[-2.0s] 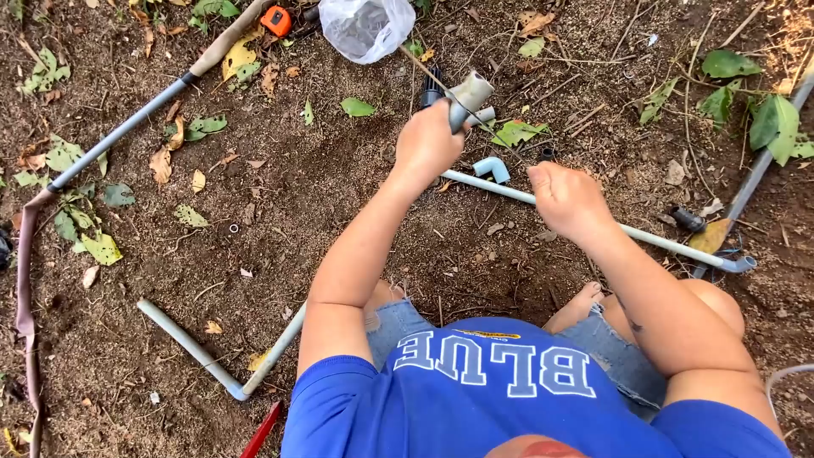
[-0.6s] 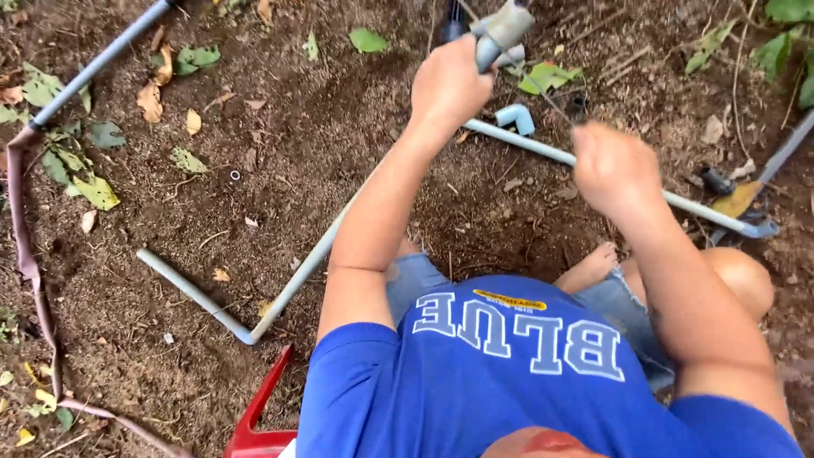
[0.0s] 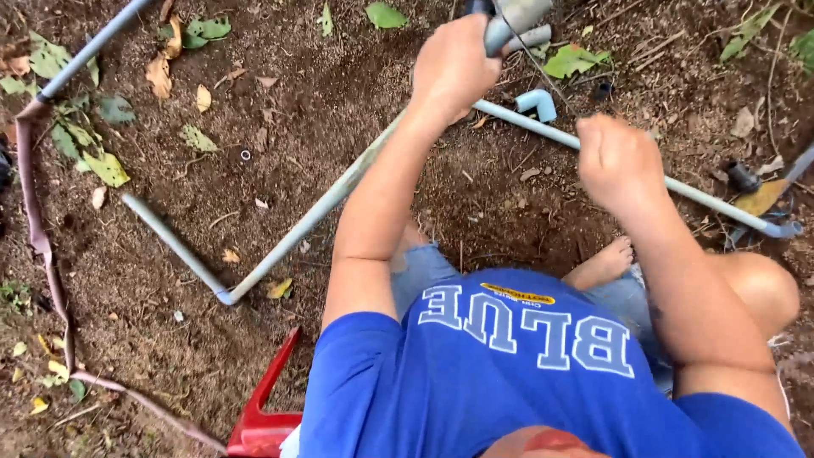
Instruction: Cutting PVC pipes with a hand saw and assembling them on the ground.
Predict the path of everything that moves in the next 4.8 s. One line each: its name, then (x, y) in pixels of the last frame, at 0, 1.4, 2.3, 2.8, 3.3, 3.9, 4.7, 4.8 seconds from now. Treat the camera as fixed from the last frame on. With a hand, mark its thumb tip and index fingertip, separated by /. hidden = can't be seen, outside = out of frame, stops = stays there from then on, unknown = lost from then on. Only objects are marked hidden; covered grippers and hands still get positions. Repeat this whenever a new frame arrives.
hand saw with black handle: (537, 64) (533, 23) (542, 38) (548, 46) (555, 72) (562, 74) (597, 81) (602, 73)
long grey L-shaped PVC pipe: (333, 196) (358, 201) (346, 196) (347, 209) (350, 195) (349, 192) (337, 246) (339, 248)
short stained grey PVC pipe end piece: (524, 10) (572, 50) (549, 23) (566, 34) (539, 14) (544, 20) (565, 48) (571, 55)
left hand: (490, 62)/(491, 53) (538, 94)/(530, 88) (520, 75)/(514, 68) (528, 81)/(531, 74) (520, 61)/(509, 56) (528, 56)/(515, 52) (555, 107)/(537, 65) (567, 105)/(540, 72)
right hand: (589, 119)/(587, 161) (578, 102)/(574, 137) (596, 125)/(594, 166) (587, 104)/(582, 150) (608, 134)/(604, 176) (614, 134)/(614, 173) (645, 159)/(614, 193) (650, 160)/(613, 189)

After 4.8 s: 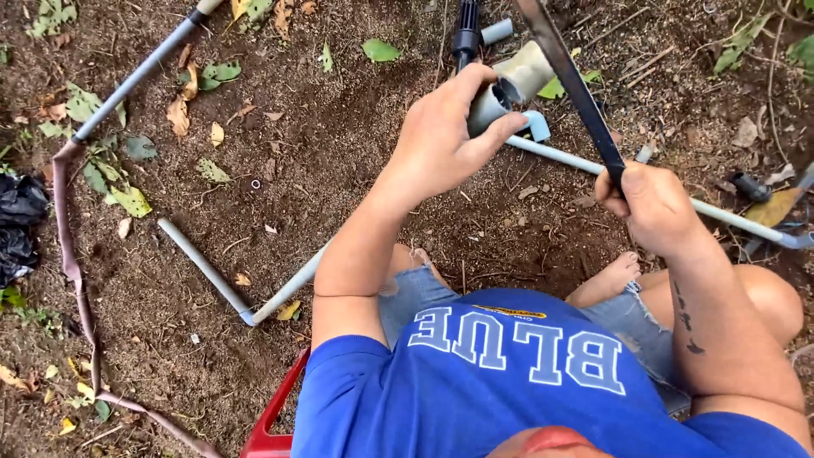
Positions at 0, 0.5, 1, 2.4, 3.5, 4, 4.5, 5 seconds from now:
hand saw with black handle: (572, 87) (610, 88) (627, 40) (600, 10) outside outside outside (416, 32)
long grey L-shaped PVC pipe: (315, 263) (307, 268) (357, 234) (360, 252) (360, 239) (352, 239) (355, 233) (344, 235)
short stained grey PVC pipe end piece: (524, 73) (530, 79) (548, 95) (538, 118) (531, 104) (522, 102) (515, 109) (522, 105)
left hand: (524, 120)/(500, 90) (503, 136)/(500, 94) (525, 154)/(517, 106) (522, 148)/(503, 120) (517, 143)/(499, 110) (520, 142)/(499, 109) (515, 136)/(480, 109) (514, 135)/(513, 121)
right hand: (626, 168)/(595, 198) (639, 181)/(598, 204) (547, 119)/(567, 67) (538, 101)/(537, 124) (546, 74)/(522, 113) (535, 66)/(522, 98) (500, 107)/(519, 108) (503, 104)/(537, 118)

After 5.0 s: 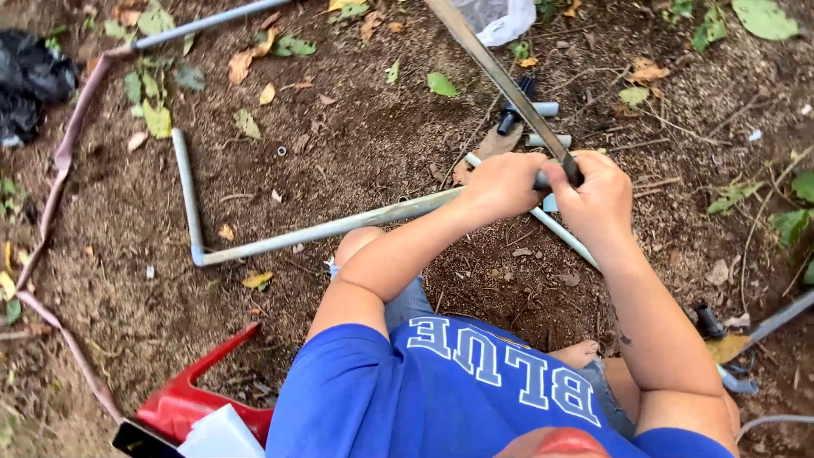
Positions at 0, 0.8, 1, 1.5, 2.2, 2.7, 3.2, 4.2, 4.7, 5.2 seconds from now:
hand saw with black handle: (499, 76) (582, 100) (566, 80) (586, 98) (568, 118) (596, 84) (543, 105) (617, 102) (649, 66) (646, 76)
long grey L-shaped PVC pipe: (362, 220) (368, 218) (366, 218) (371, 219) (378, 223) (353, 231) (364, 222) (396, 189) hidden hidden
short stained grey PVC pipe end piece: (562, 165) (576, 165) (575, 166) hidden hidden hidden (540, 193) (526, 182) stops
left hand: (544, 191)/(547, 179) (559, 187)/(547, 160) (560, 188)/(548, 167) (533, 192)/(534, 173) (547, 191)/(539, 186) (553, 180)/(550, 188) (537, 162)/(549, 144) (470, 174)/(479, 169) unknown
right hand: (547, 161)/(569, 184) (549, 166)/(560, 164) (548, 164)/(564, 165) (546, 158)/(557, 160) (542, 161)/(558, 171) (590, 136)/(597, 142) (546, 149)/(530, 160) (601, 113)/(588, 114) (609, 118)/(591, 119) (604, 124)/(587, 125)

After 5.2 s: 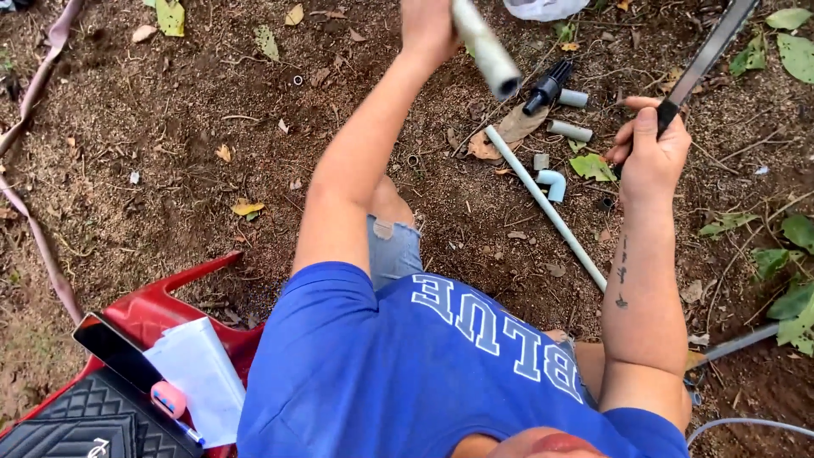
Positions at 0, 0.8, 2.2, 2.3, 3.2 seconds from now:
hand saw with black handle: (702, 61) (592, 81) (412, 20) outside outside
long grey L-shaped PVC pipe: hidden (475, 44) outside (466, 4) outside
right hand: (646, 105)/(627, 103) (574, 134)/(571, 115) (485, 69)/(519, 72) (485, 70)/(530, 68) (516, 56)/(533, 73)

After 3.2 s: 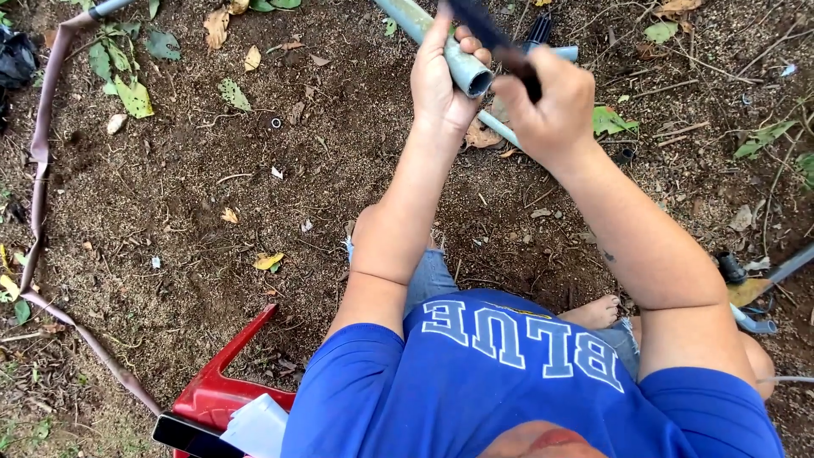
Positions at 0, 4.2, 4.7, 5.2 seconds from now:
hand saw with black handle: (481, 23) (544, 179) (515, 130) (550, 123)
long grey L-shaped PVC pipe: (410, 17) hidden (419, 35) (428, 32)
right hand: (499, 86)/(520, 89) (578, 252)/(567, 256) (558, 218)/(542, 203) (621, 192)/(627, 149)

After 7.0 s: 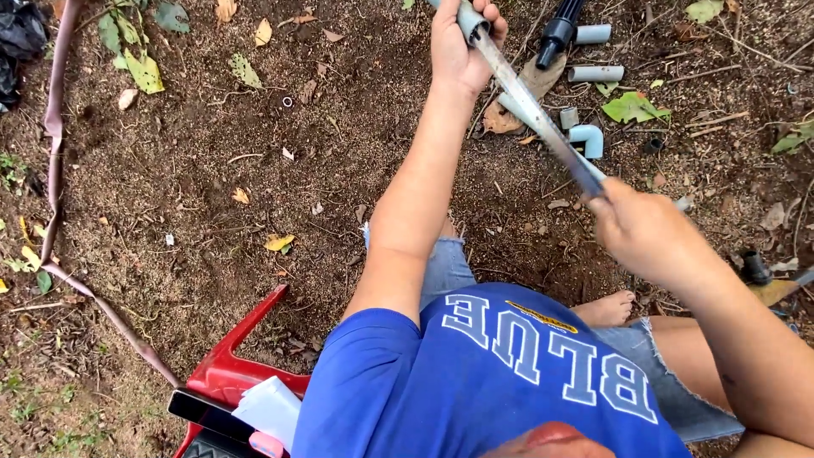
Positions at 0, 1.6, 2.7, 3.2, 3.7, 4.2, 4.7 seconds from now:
hand saw with black handle: (541, 121) (599, 91) (613, 86) (615, 89) (615, 95) (608, 96) (650, 65)
long grey L-shaped PVC pipe: (463, 13) hidden hidden hidden outside outside (391, 5)
right hand: (597, 205)/(596, 210) (614, 190)/(603, 189) (617, 191)/(607, 187) (618, 190)/(610, 188) (615, 194)/(609, 190) (611, 194)/(606, 189) (651, 183)/(635, 178)

